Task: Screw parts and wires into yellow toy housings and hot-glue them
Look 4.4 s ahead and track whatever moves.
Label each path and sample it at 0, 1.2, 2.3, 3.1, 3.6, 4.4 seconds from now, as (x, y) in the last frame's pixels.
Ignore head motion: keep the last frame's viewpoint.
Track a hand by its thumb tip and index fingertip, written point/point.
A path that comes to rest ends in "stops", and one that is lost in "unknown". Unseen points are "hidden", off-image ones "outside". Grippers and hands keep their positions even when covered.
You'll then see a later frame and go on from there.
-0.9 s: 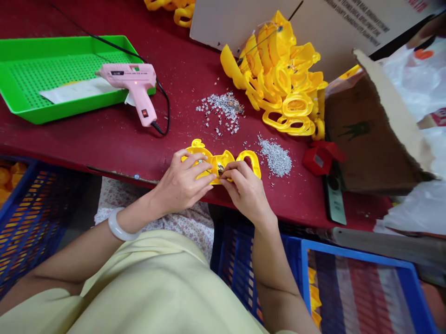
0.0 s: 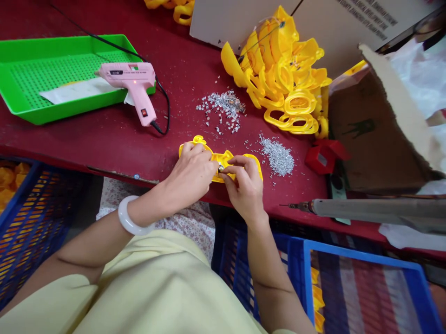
yellow duck toy housing: (219, 163) (217, 169) (194, 183) (171, 162) (151, 170) (8, 172)
left hand: (209, 170)/(211, 174) (214, 146)/(214, 141) (212, 199)/(209, 187) (219, 175)/(220, 174) (198, 173)/(199, 176) (62, 135)/(78, 138)
right hand: (226, 175)/(223, 174) (223, 182)/(220, 180) (217, 174)/(204, 170) (228, 169)/(226, 174) (225, 161)/(224, 159) (118, 91)/(128, 100)

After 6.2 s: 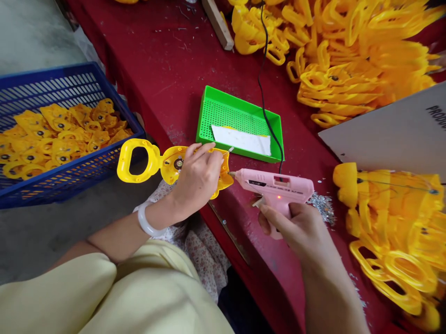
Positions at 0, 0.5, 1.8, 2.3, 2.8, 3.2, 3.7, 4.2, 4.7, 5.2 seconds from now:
yellow duck toy housing: (174, 165) (175, 165) (216, 185) (221, 187) (222, 187) (220, 186) (219, 185) (217, 184) (220, 185) (221, 184)
pink hot glue gun: (277, 190) (277, 188) (289, 159) stops
left hand: (222, 160)/(221, 165) (221, 161)/(221, 165) (258, 208)/(261, 210) (268, 212)/(265, 212) (266, 213)/(266, 217) (264, 213)/(262, 219) (262, 213)/(260, 219) (258, 212)/(258, 218) (262, 216)/(262, 220) (258, 223)/(265, 224)
right hand: (258, 205)/(264, 221) (258, 202)/(263, 220) (289, 208)/(286, 201) (276, 217)/(273, 213) (270, 218)/(265, 217) (269, 218)/(265, 217) (268, 218)/(265, 217) (265, 216)/(265, 212) (268, 218)/(261, 202) (269, 220)/(261, 202)

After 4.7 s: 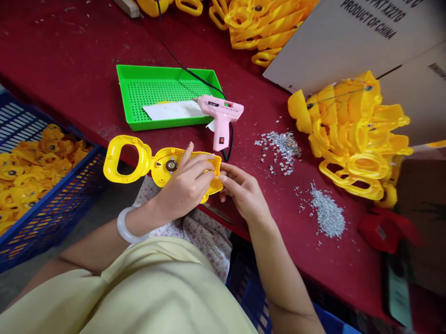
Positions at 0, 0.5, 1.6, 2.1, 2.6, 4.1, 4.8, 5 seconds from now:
yellow duck toy housing: (167, 166) (166, 165) (164, 166) (163, 163) (159, 164) (61, 34) (76, 37) (76, 37)
pink hot glue gun: (222, 113) (222, 113) (222, 113) (222, 113) (222, 113) (222, 113) (221, 118) (235, 122)
green perforated plastic tray: (169, 96) (169, 96) (169, 96) (169, 96) (169, 96) (169, 96) (172, 104) (178, 114)
left hand: (212, 178)/(215, 181) (212, 185)/(220, 183) (210, 168)/(209, 171) (204, 165)/(206, 171) (199, 164)/(199, 169) (71, 56)/(50, 36) (126, 81)/(129, 73) (135, 100)/(135, 89)
right hand: (220, 177)/(215, 165) (220, 179)/(214, 165) (218, 176)/(213, 166) (213, 188)/(218, 158) (201, 201)/(212, 162) (240, 198)/(243, 182) (217, 140)/(223, 137) (226, 144)/(227, 147)

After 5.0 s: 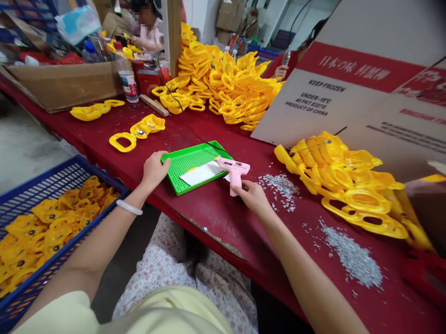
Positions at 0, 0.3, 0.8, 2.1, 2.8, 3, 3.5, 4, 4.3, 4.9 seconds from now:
yellow duck toy housing: hidden hidden hidden (341, 161) (341, 176) (287, 241) (278, 235) (278, 238) (278, 237) (280, 240)
pink hot glue gun: (235, 171) (251, 184) (240, 178) (229, 166) stops
green perforated plastic tray: (195, 167) (207, 177) (201, 174) (185, 163) (196, 163) stops
small round part with wires: hidden hidden hidden hidden (272, 206) hidden hidden hidden hidden (248, 275)
left hand: (168, 160)/(168, 153) (174, 173)/(175, 163) (165, 172)/(168, 163) (163, 163)/(161, 152) (190, 182)/(190, 167) (250, 235)/(287, 236) (260, 244)/(266, 242) (263, 240)/(263, 239) (262, 240)/(261, 240) (259, 241)/(268, 246)
right hand: (231, 186)/(233, 188) (249, 197)/(247, 200) (241, 194)/(238, 192) (332, 166)/(335, 173) (372, 242)/(369, 235) (339, 283)/(331, 273) (298, 273)/(299, 263) (241, 270)/(245, 267) (230, 266)/(238, 266) (248, 281)/(248, 278)

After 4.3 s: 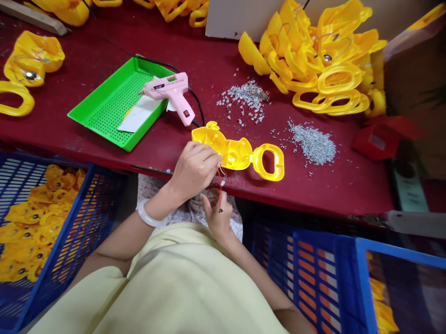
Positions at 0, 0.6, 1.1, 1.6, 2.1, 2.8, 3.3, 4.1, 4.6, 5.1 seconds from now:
grey electric screwdriver: (417, 224) (417, 224) (417, 224) (417, 224) (417, 224) (417, 224) (417, 224) (417, 224) outside outside
small round part with wires: hidden (216, 197) (233, 178) (235, 161) (233, 155) stops
left hand: (220, 162)/(221, 163) (215, 165)/(225, 165) (226, 177)/(233, 175) (225, 166)/(230, 165) (221, 164)/(226, 161) (218, 163)/(226, 160) (218, 163)/(224, 161) (217, 163)/(224, 163) (213, 162)/(221, 157) (234, 120)/(241, 119)
right hand: (202, 195)/(211, 192) (215, 202)/(216, 199) (235, 176)/(233, 171) (238, 165)/(238, 161) (234, 155)/(234, 154) (233, 154)/(235, 155) (239, 163)/(236, 159) (226, 160)/(241, 149) unknown

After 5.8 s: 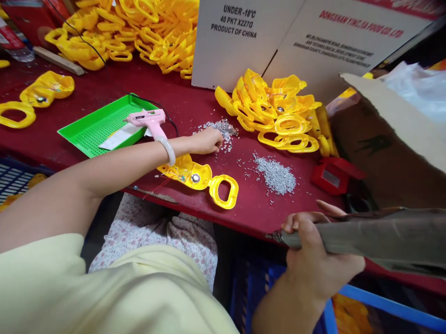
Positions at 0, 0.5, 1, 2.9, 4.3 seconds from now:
grey electric screwdriver: (369, 238) (360, 264) (200, 248) (230, 199) (211, 147)
small round part with wires: (196, 178) (196, 178) (196, 178) (196, 178) (205, 182)
left hand: (214, 150)/(217, 152) (219, 170)/(223, 172) (196, 219)/(199, 220) (133, 220)/(136, 216) (204, 191)/(208, 194)
right hand: (297, 212)/(319, 202) (297, 219)/(326, 212) (254, 251)/(274, 226) (258, 184)/(275, 171) (229, 153)/(236, 142)

